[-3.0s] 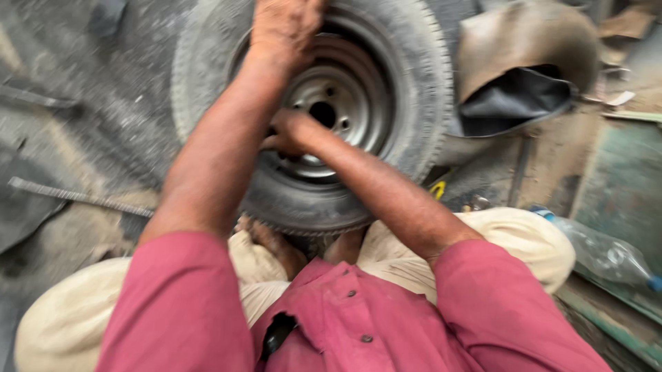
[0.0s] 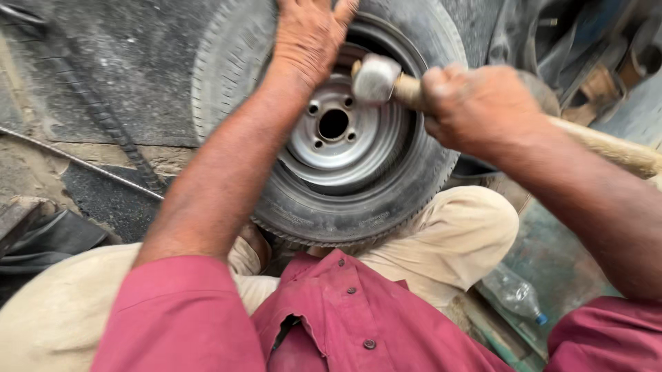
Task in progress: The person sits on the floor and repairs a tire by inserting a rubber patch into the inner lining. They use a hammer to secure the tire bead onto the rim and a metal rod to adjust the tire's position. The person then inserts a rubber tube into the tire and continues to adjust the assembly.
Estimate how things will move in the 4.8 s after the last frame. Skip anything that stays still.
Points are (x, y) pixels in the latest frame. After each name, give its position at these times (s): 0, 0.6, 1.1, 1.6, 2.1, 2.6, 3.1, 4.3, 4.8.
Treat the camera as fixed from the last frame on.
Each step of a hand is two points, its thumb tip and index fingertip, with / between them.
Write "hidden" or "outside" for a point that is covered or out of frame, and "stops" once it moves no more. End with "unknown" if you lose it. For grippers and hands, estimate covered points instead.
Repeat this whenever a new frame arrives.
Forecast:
grey tire on a silver steel rim: (331, 116) (328, 109) (324, 111) (327, 108) (329, 116) (332, 113) (335, 109) (326, 115) (351, 114)
wooden-handled sledge hammer: (455, 105) (457, 106) (445, 128) (428, 149) (429, 160) (431, 111) (420, 116) (410, 191) (416, 200)
right hand: (431, 118)/(446, 94) (418, 116)/(426, 105) (408, 121)/(416, 113) (423, 152)/(436, 132) (424, 175)/(438, 153) (427, 145)/(449, 123) (415, 145)/(438, 123) (390, 192)/(403, 189) (394, 202)/(413, 191)

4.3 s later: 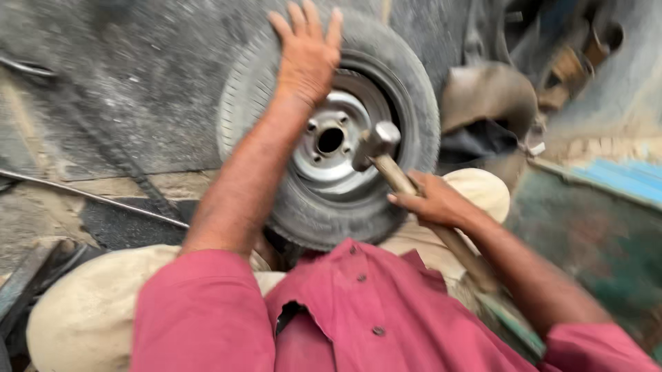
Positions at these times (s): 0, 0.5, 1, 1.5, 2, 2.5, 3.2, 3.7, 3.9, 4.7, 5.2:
grey tire on a silver steel rim: (329, 132) (353, 131) (353, 132) (352, 127) (348, 109) (348, 116) (340, 110) (346, 125) (346, 128) (351, 126) (358, 129)
wooden-handled sledge hammer: (414, 198) (423, 206) (415, 194) (411, 193) (400, 172) (408, 167) (451, 142) (535, 96) (436, 196) (427, 218) (419, 225)
right hand: (395, 201)/(407, 196) (400, 210)/(417, 199) (393, 196)/(406, 190) (390, 208)/(401, 197) (379, 178)/(393, 173) (388, 170)/(401, 166) (444, 164)/(452, 131) (493, 98)/(510, 75) (418, 211)/(414, 194) (408, 227)/(409, 215) (407, 237)/(412, 217)

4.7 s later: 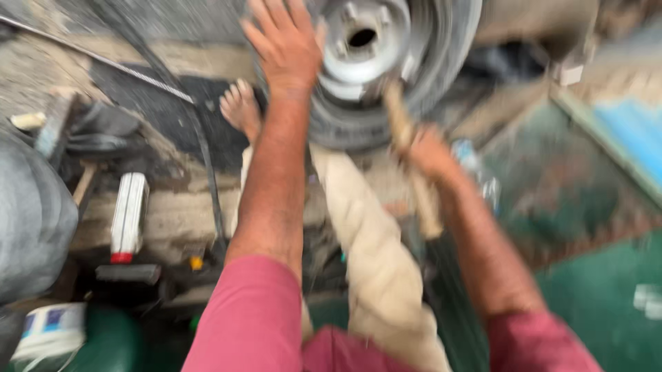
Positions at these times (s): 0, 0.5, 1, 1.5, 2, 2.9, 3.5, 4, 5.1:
grey tire on a silver steel rim: (362, 39) (369, 44) (366, 37) (361, 39) (357, 53) (383, 39) (359, 37) (354, 11) (301, 84)
wooden-handled sledge hammer: (407, 145) (402, 151) (489, 97) (409, 166) (395, 214) (410, 174) stops
left hand: (322, 21)/outside (323, 20)/outside (316, 17)/outside (308, 26)/outside (298, 34)/outside (316, 45)/outside outside (86, 21)/(48, 16) outside
right hand: (390, 149)/(395, 139) (389, 158)/(402, 142) (437, 118)/(462, 106) (392, 175)/(400, 167) (383, 221)/(387, 211) (444, 121)/(435, 121) (451, 95)/(418, 82) (427, 85)/(445, 78) (213, 70)/(205, 31)

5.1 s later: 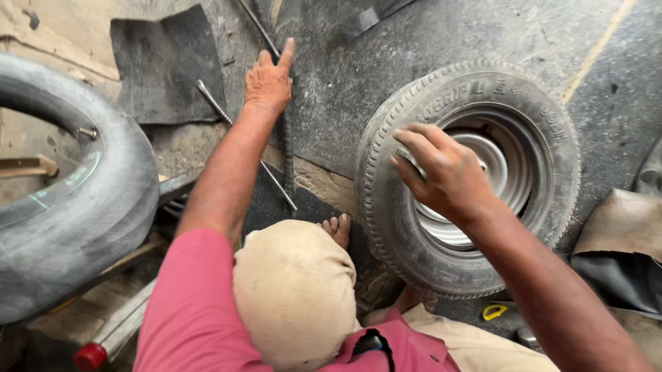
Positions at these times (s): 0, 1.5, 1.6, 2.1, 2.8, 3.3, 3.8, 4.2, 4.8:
grey tire on a silver steel rim: (468, 178) (491, 178) (482, 180) (453, 184) (454, 180) (443, 165) (460, 174) (452, 158) (444, 160)
metal tire lever with loop handle: (259, 27) (469, 197) (458, 199) (440, 216) (450, 205) (480, 206) (501, 129) (499, 179) (463, 200)
left hand: (286, 80)/(284, 42) (398, 155)/(388, 143) (382, 147)/(372, 134) (364, 130)/(360, 133) (362, 132)/(364, 140) (344, 124)/(348, 121) (370, 175)/(334, 161) (324, 148)/(349, 143) (333, 189)/(351, 180)
right hand: (393, 163)/(399, 136) (559, 256)/(547, 232) (547, 246)/(538, 229) (528, 249)/(521, 228) (517, 217)/(525, 211) (515, 212)/(544, 212) (547, 145)/(550, 139) (546, 205)/(557, 192) (493, 205)/(515, 202)

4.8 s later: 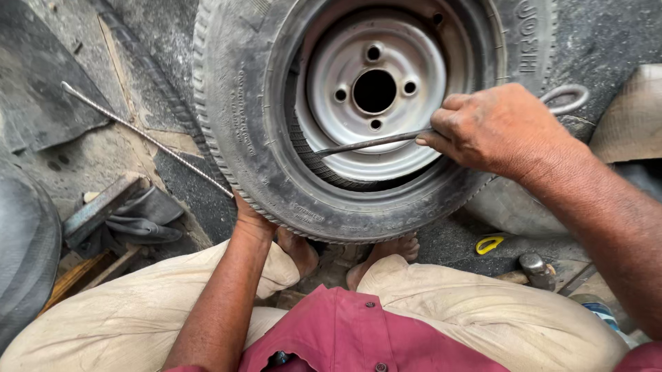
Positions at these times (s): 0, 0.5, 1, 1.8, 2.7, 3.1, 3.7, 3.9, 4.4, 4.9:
grey tire on a silver steel rim: (372, 91) (365, 92) (362, 79) (378, 118) (393, 127) (398, 125) (368, 80) (373, 88) (368, 91) (365, 83)
metal tire lever with loop handle: (424, 133) (411, 104) (414, 118) (427, 182) (340, 255) (330, 257) (391, 132) (398, 85) (285, 267) (270, 224)
left hand: (240, 155)/(267, 139) (233, 153)/(265, 136) (262, 82)/(223, 87) (288, 104)/(257, 115) (312, 120)/(276, 125) (318, 120)/(281, 125) (271, 102)/(247, 105) (267, 110)/(257, 113) (261, 111)/(244, 113) (269, 106)/(246, 110)
right hand: (421, 141)/(452, 132) (416, 112)/(430, 94) (441, 142)/(429, 111) (517, 130)/(507, 184) (356, 371)/(350, 347) outside/(340, 349) (420, 104)/(400, 65) outside outside/(323, 364) (213, 343)/(211, 328)

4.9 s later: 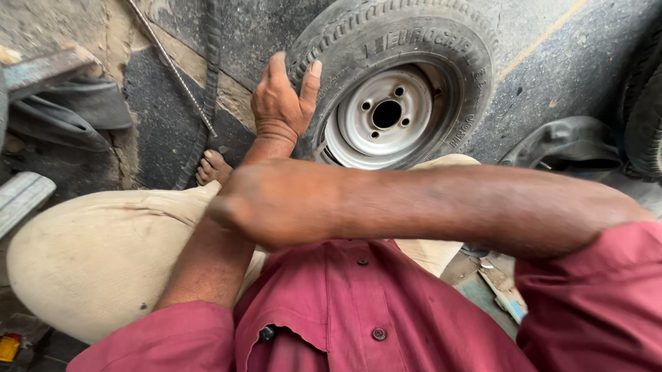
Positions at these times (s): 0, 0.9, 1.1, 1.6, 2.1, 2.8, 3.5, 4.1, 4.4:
grey tire on a silver steel rim: (387, 99) (385, 125) (384, 134) (404, 134) (397, 143) stops
metal tire lever with loop handle: (331, 157) (377, 235) (363, 149) (400, 116) (435, 246) (426, 197) (414, 187) (423, 179) (412, 181)
left hand: (317, 69)/(282, 55) (320, 75)/(286, 70) (321, 80)/(292, 81) (337, 88)/(297, 71) (320, 111)/(282, 100) (290, 93)/(292, 93) (295, 93)/(317, 106) (294, 92)/(317, 106) (295, 93)/(322, 105)
right hand: (239, 224)/(238, 213) (358, 250)/(357, 232) (326, 173)/(338, 135) (441, 14)/(438, 13) (463, 269)/(468, 255) (446, 216)/(456, 212) (434, 199)/(455, 205) (443, 195)/(461, 196) (427, 191)/(440, 190)

